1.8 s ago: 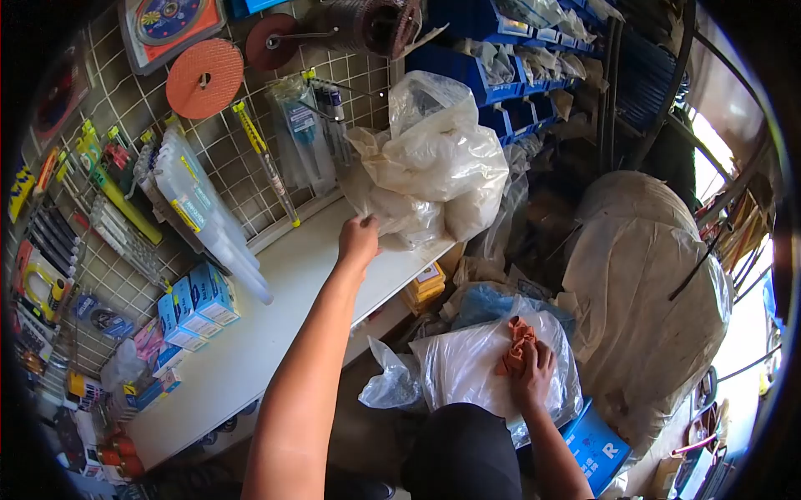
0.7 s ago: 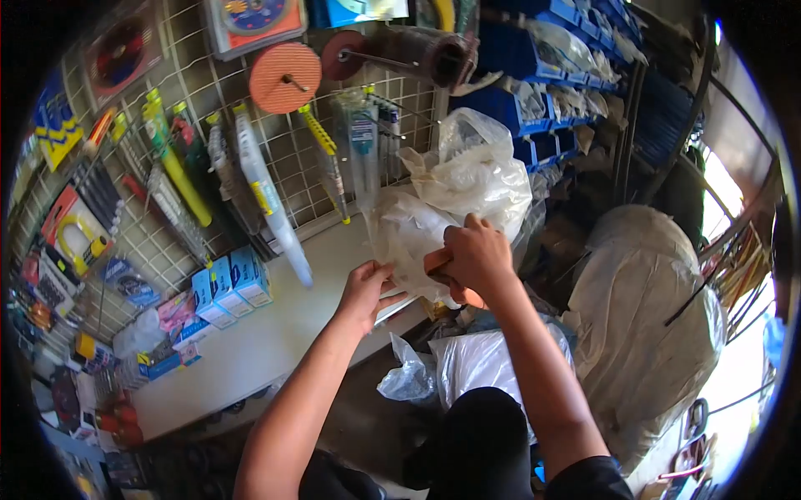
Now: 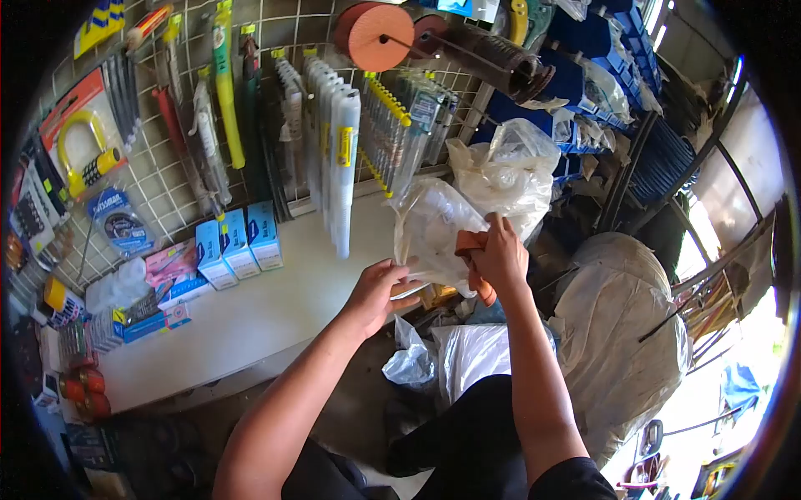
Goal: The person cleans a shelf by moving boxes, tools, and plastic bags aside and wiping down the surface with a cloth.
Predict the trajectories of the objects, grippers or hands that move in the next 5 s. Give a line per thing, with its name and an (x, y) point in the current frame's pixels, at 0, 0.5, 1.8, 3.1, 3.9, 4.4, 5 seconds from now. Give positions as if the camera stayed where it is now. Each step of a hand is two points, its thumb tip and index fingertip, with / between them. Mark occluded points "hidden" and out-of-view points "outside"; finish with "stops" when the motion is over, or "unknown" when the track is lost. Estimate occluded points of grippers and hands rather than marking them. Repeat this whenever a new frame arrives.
orange cloth: (473, 256) (459, 298) (440, 293) (472, 264) (587, 348) (578, 374) (563, 347)
small clear plastic bag of white parts: (434, 234) (417, 242) (365, 280) (422, 292) (554, 342) (551, 343) (547, 330)
left hand: (405, 269)/(402, 277) (396, 256)/(397, 267) (315, 266)/(312, 267) (376, 274)/(389, 280) (546, 327)/(550, 336) (569, 335)/(576, 294) (544, 326)/(530, 316)
right hand: (473, 246)/(484, 235) (447, 267)/(445, 251) (421, 286)/(430, 272) (492, 283)/(486, 267) (560, 367)/(588, 340) (560, 368)/(574, 362) (544, 360)/(554, 347)

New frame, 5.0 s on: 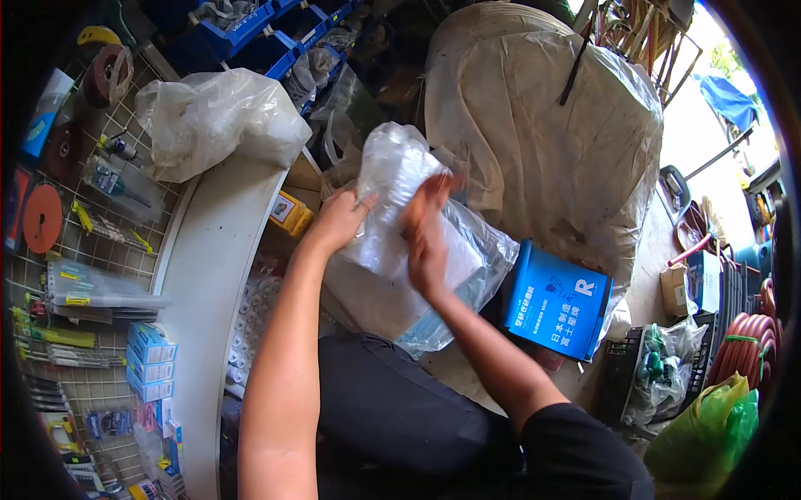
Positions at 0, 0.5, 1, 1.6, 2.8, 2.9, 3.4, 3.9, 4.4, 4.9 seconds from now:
orange cloth: (432, 195) (420, 168) (407, 201) (373, 343) (360, 341) (384, 343) (474, 304) (403, 222) (317, 149) (248, 44)
small clear plastic bag of white parts: (390, 194) (377, 196) (364, 199) (342, 228) (363, 212) (368, 225) (413, 269) (353, 231) (374, 232) (374, 232)
large translucent white plastic bag: (225, 121) (225, 121) (225, 121) (225, 121) (225, 121) (225, 121) (225, 121) (225, 121) (225, 121) (227, 94)
left hand: (376, 197)/(364, 193) (362, 199)/(355, 202) (341, 205)/(338, 206) (312, 224)/(316, 225) (337, 213)/(333, 207) (341, 223)/(339, 208) (298, 228)/(292, 246) (250, 375)/(247, 369) (206, 381)/(205, 377) (224, 369)/(222, 360)
right hand: (417, 229)/(417, 205) (419, 213)/(419, 185) (408, 220)/(406, 196) (394, 317)/(384, 304) (403, 347)/(390, 336) (415, 341)/(404, 332) (460, 272)/(459, 258) (388, 225)/(395, 190) (285, 132)/(285, 100) (216, 23)/(239, 24)

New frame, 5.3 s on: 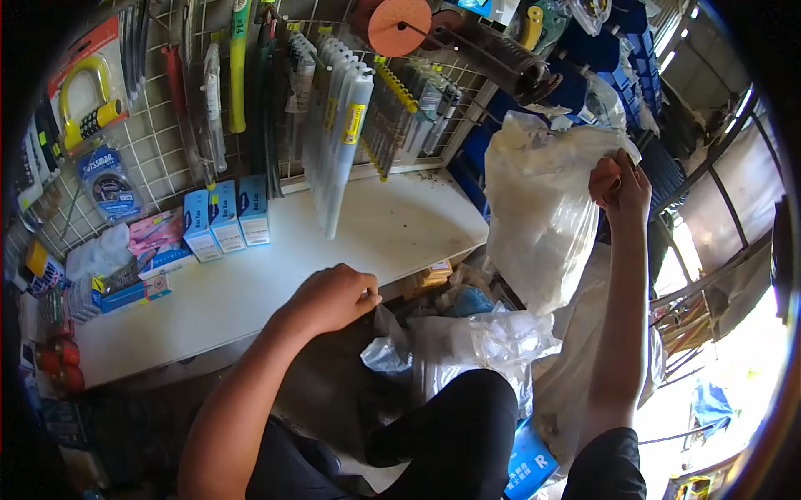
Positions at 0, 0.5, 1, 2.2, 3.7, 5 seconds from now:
orange cloth: (603, 181) (626, 249) (409, 396) (317, 389) (316, 343) (286, 384)
large translucent white plastic bag: (544, 206) (494, 261) (358, 371) (275, 382) (292, 386) (308, 396)
left hand: (377, 301)/(370, 295) (422, 297)/(390, 217) (306, 375)/(302, 359) (232, 383)/(230, 389) (263, 385)/(262, 388) (286, 412)/(284, 411)
right hand: (623, 153)/(616, 154) (641, 182)/(626, 188) (415, 350)/(415, 343) (307, 373)/(312, 355) (319, 356)/(320, 346) (282, 399)/(281, 389)

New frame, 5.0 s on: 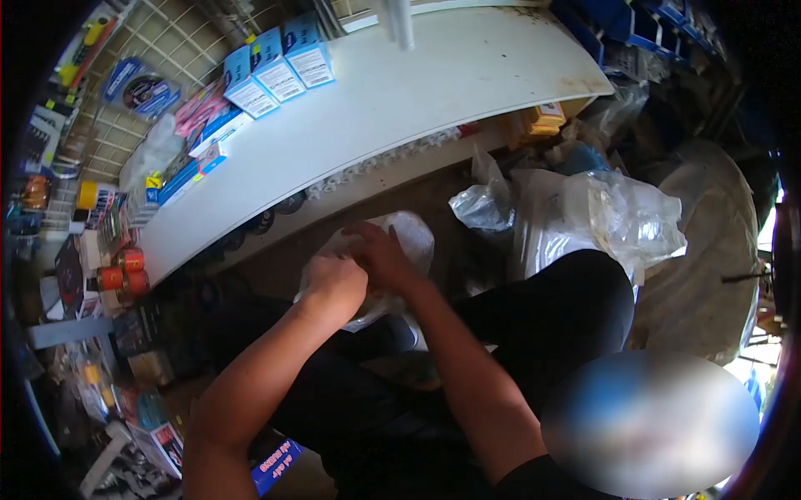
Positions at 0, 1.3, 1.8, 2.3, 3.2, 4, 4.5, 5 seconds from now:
orange cloth: (357, 240) (398, 244) (471, 268) (466, 263) (469, 255) (399, 201) (407, 198) (424, 202)
large translucent white plastic bag: (388, 256) (366, 267) (371, 256) (415, 248) (408, 228) (427, 240) (435, 217) (401, 225)
left hand: (352, 274)/(352, 273) (338, 215)/(341, 208) (337, 178)/(332, 181) (443, 188)/(447, 191) (442, 223)/(441, 219) (422, 217)/(414, 199) (437, 236)/(422, 218) (440, 217)/(427, 209)
right hand: (351, 258)/(351, 247) (378, 226)/(386, 206) (443, 239)/(460, 242) (443, 237)/(444, 210) (452, 255)/(449, 230) (457, 210)/(459, 210) (464, 191)/(458, 190) (455, 181)/(450, 185)

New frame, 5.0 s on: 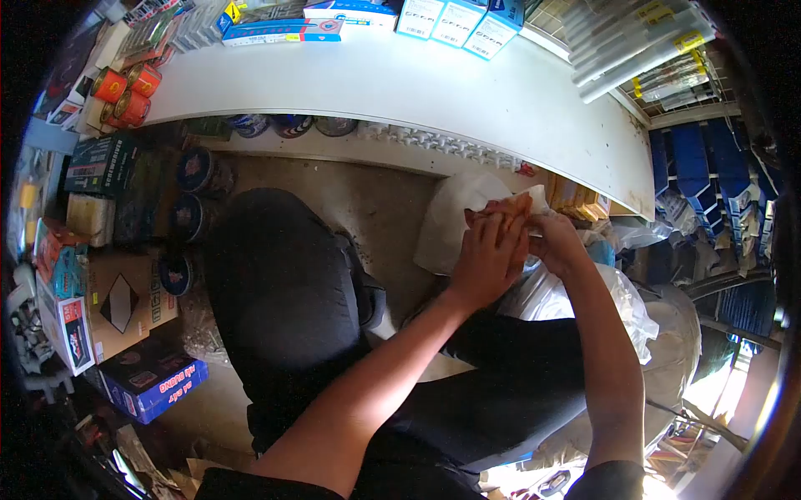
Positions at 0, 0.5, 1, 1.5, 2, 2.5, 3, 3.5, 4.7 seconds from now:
orange cloth: (506, 215) (480, 233) (468, 218) (413, 210) (442, 217) (411, 230) (424, 217) (443, 277) (479, 189)
large translucent white plastic bag: (463, 219) (489, 216) (489, 223) (468, 227) (468, 219) (462, 225) (464, 225) (459, 222) (511, 226)
left hand: (513, 236)/(504, 222) (485, 251)/(482, 226) (453, 214)/(450, 210) (402, 204)/(408, 207) (449, 220)/(442, 212) (415, 208)/(418, 209) (433, 212)/(421, 213) (454, 247)/(444, 250) (450, 154)/(475, 158)
right hand: (529, 213)/(519, 212) (537, 213)/(528, 211) (508, 250)/(525, 192) (469, 263)/(486, 216) (463, 275)/(478, 227) (466, 277)/(480, 222) (455, 276)/(475, 220) (465, 260)/(475, 216) (489, 233)/(504, 176)

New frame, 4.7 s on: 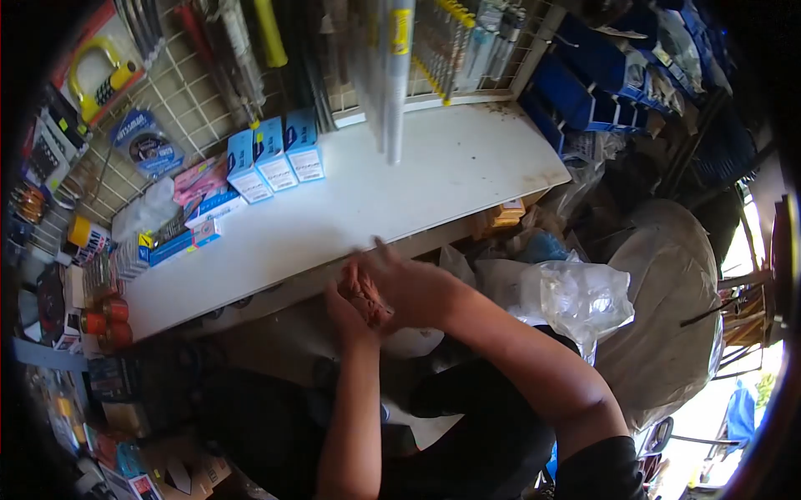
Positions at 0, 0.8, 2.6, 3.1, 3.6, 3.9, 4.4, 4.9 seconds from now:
orange cloth: (363, 295) (378, 211) (518, 145) (335, 181) (369, 135) (410, 121) (541, 140) (437, 160)
left hand: (333, 279)/(355, 268) (328, 357)/(324, 312) (337, 338)/(334, 290) (330, 336)/(325, 295) (333, 334)/(328, 297) (324, 335)/(316, 302) (315, 333)/(310, 292) (315, 342)/(316, 293)
right hand: (381, 328)/(368, 278) (387, 226)/(378, 206) (518, 149)/(516, 150) (345, 196)/(330, 183) (380, 141)/(372, 136) (422, 132)/(409, 123) (528, 132)/(530, 133) (422, 181)/(412, 161)

